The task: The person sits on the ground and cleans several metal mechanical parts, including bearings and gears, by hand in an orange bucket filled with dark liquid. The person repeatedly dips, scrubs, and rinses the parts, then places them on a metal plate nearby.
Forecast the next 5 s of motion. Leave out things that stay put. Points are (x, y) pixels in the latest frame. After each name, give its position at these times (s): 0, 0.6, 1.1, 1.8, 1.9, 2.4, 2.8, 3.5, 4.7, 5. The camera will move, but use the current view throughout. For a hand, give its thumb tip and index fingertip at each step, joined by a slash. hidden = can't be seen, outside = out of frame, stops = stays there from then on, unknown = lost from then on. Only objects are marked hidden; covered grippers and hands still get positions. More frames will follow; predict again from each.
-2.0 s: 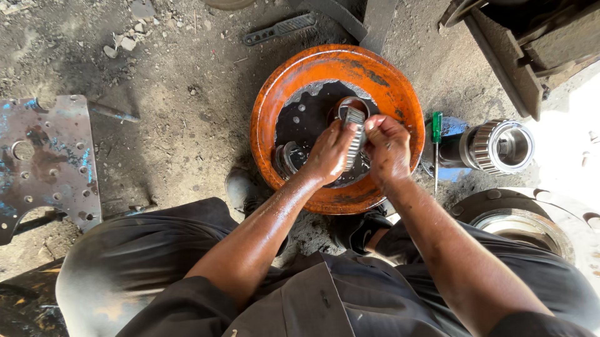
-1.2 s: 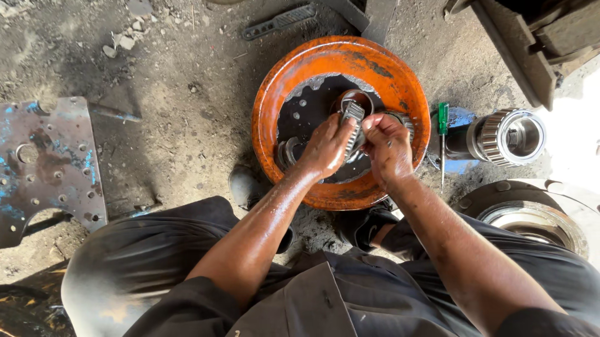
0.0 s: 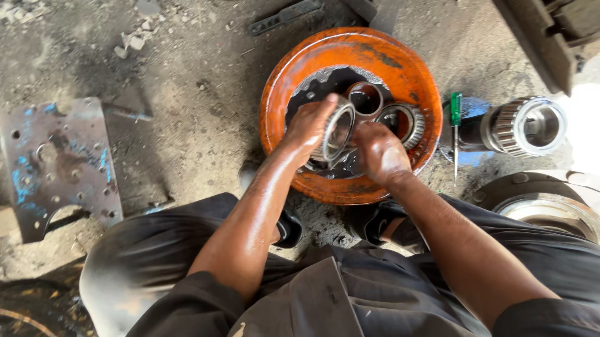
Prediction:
tapered roller bearing: (337, 131) (333, 128) (329, 132) (345, 146) (345, 145) (366, 138) (371, 135) (367, 145) (354, 150) (362, 139)
dirty grey rag: hidden hidden hidden (342, 138) (353, 133) (379, 107) (382, 104) (385, 116) (374, 117) (383, 103)
left hand: (329, 95)/(338, 122) (314, 95)/(321, 113) (301, 111)/(310, 112) (341, 120)/(355, 120) (343, 128)/(350, 118) (360, 117)/(371, 127) (356, 120)/(373, 142) (363, 127)/(376, 129) (357, 121)/(368, 142) (350, 119)/(366, 139)
right hand: (360, 142)/(358, 143) (331, 170)/(333, 155) (343, 181)/(336, 170) (332, 143)/(326, 121) (338, 126)/(334, 107) (369, 105)/(361, 102) (386, 97)/(373, 97) (367, 115)/(368, 107) (362, 116)/(362, 111) (371, 101)/(366, 100)

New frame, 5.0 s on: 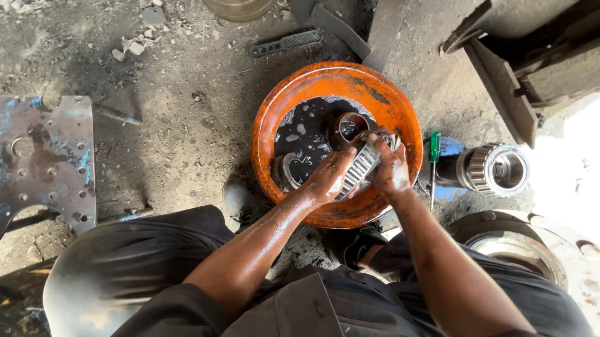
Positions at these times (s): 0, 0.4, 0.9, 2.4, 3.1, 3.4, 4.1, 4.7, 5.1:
tapered roller bearing: (359, 170) (347, 177) (349, 168) (380, 173) (378, 178) (357, 180) (348, 178) (353, 178) (361, 167)
dirty grey rag: (382, 141) (357, 176) (404, 142) (420, 136) (385, 161) (372, 170) (369, 172) (375, 164) (391, 155)
left hand: (351, 151)/(362, 172) (350, 149)/(366, 159) (344, 147)/(341, 171) (365, 163)/(370, 162) (369, 185)/(376, 174) (357, 160)/(370, 172) (353, 158)/(366, 164) (352, 147)/(369, 154) (344, 145)/(363, 161)
right hand: (372, 138)/(368, 136) (350, 176)/(347, 158) (424, 130)/(417, 118) (395, 130)/(384, 137) (389, 142)/(371, 147) (370, 160)/(368, 151) (362, 168)/(358, 159) (358, 162)/(359, 151) (385, 151)/(371, 150)

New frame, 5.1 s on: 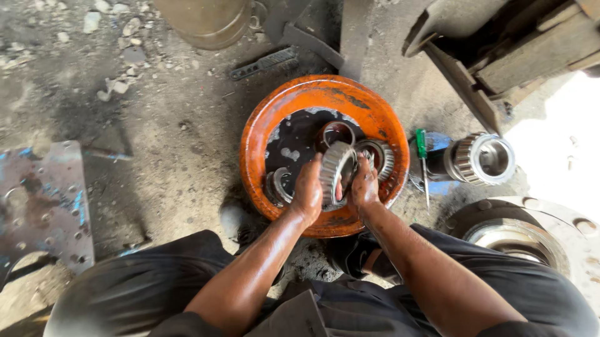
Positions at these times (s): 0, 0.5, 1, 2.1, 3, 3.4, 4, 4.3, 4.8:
tapered roller bearing: (337, 175) (322, 165) (324, 166) (329, 169) (313, 176) (306, 176) (305, 186) (301, 185) (318, 175)
dirty grey rag: (366, 159) (348, 144) (336, 197) (328, 209) (328, 209) (341, 191) (353, 175) (348, 177) (331, 183)
left hand: (318, 157)/(339, 169) (301, 141)/(318, 155) (307, 143)/(328, 157) (310, 143)/(320, 155) (290, 148)/(324, 158) (272, 147)/(312, 152) (280, 155)/(308, 161) (278, 157)/(299, 162) (284, 152)/(318, 155)
right hand: (362, 155)/(350, 156) (354, 151)/(341, 138) (334, 172)/(331, 180) (349, 151)/(338, 157) (337, 175)/(327, 175) (326, 217)/(334, 197) (345, 202)/(342, 187) (327, 203)/(325, 200) (340, 169)/(325, 156)

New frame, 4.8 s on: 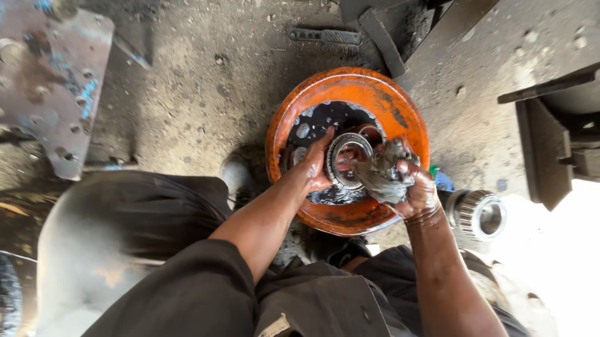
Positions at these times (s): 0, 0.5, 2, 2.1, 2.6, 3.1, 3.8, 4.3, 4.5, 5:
tapered roller bearing: (350, 160) (368, 168) (339, 163) (329, 162) (352, 145) (338, 144) (352, 150) (364, 154) (368, 175) (312, 146)
dirty grey rag: (386, 172) (374, 162) hidden hidden hidden (328, 185) (361, 169) (374, 181) (401, 184) hidden
left hand: (330, 124)/(355, 141) (367, 135)/(370, 137) (351, 142)/(350, 147) (337, 138)/(338, 143) (351, 121)/(357, 127) (336, 117)/(342, 126) (350, 128)/(356, 133) (352, 132)/(351, 142) (362, 146)/(374, 157) (325, 146)/(323, 142)
right hand: (403, 162)/(389, 144) (397, 121)/(383, 132) (352, 176)/(356, 175) (334, 194)/(341, 188) (342, 183)/(347, 169) (334, 184)/(335, 180) (371, 153)/(353, 137) (380, 147)/(369, 150) (393, 158)/(391, 156) (357, 179)/(356, 175)

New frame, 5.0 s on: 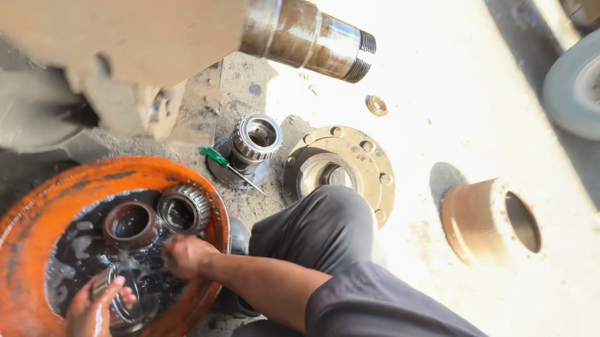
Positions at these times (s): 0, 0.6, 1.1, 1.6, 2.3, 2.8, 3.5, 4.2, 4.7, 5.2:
tapered roller bearing: (111, 296) (123, 335) (123, 319) (135, 302) (140, 289) (115, 305) (114, 284) (118, 306) (135, 276) (125, 289)
dirty grey rag: hidden hidden hidden (122, 313) (70, 335) (167, 299) stops
left hand: (117, 279)/(115, 275) (110, 322)/(122, 315) (93, 314)/(108, 307) (109, 297)/(119, 292) (123, 281)/(120, 269) (70, 319)/(87, 299) (74, 290)/(112, 270) (70, 290)/(101, 260) (83, 291)/(136, 273) (79, 292)/(119, 287)
right hand: (162, 265)/(162, 256) (168, 284)/(153, 278) (187, 274)/(164, 264) (121, 289)/(115, 287) (53, 287)/(92, 248) (139, 250)/(153, 253) (123, 280)/(137, 267) (140, 332)/(65, 303) (153, 245)/(160, 244) (131, 251)/(132, 267)

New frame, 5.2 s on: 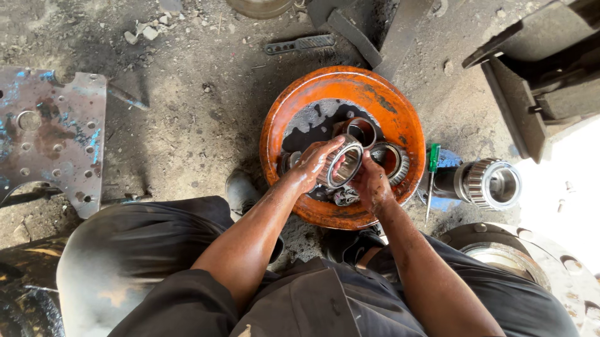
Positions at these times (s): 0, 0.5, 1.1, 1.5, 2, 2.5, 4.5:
tapered roller bearing: (341, 161) (343, 160) (341, 163) (343, 163) (338, 164) (332, 160) (315, 68)
brown metal sleeve: (359, 132) (359, 132) (359, 132) (359, 132) (359, 132) (359, 132) (346, 131)
left hand: (342, 137)/(344, 158) (331, 132)/(335, 136) (329, 132)/(330, 137) (329, 133)/(336, 151) (345, 144)/(348, 161) (338, 128)/(346, 157) (332, 76)/(299, 57)
right hand: (368, 150)/(349, 156) (373, 145)/(361, 155) (369, 146)/(362, 158) (370, 146)/(360, 154) (360, 147)/(338, 154) (320, 190)/(340, 135) (356, 138)/(352, 130)

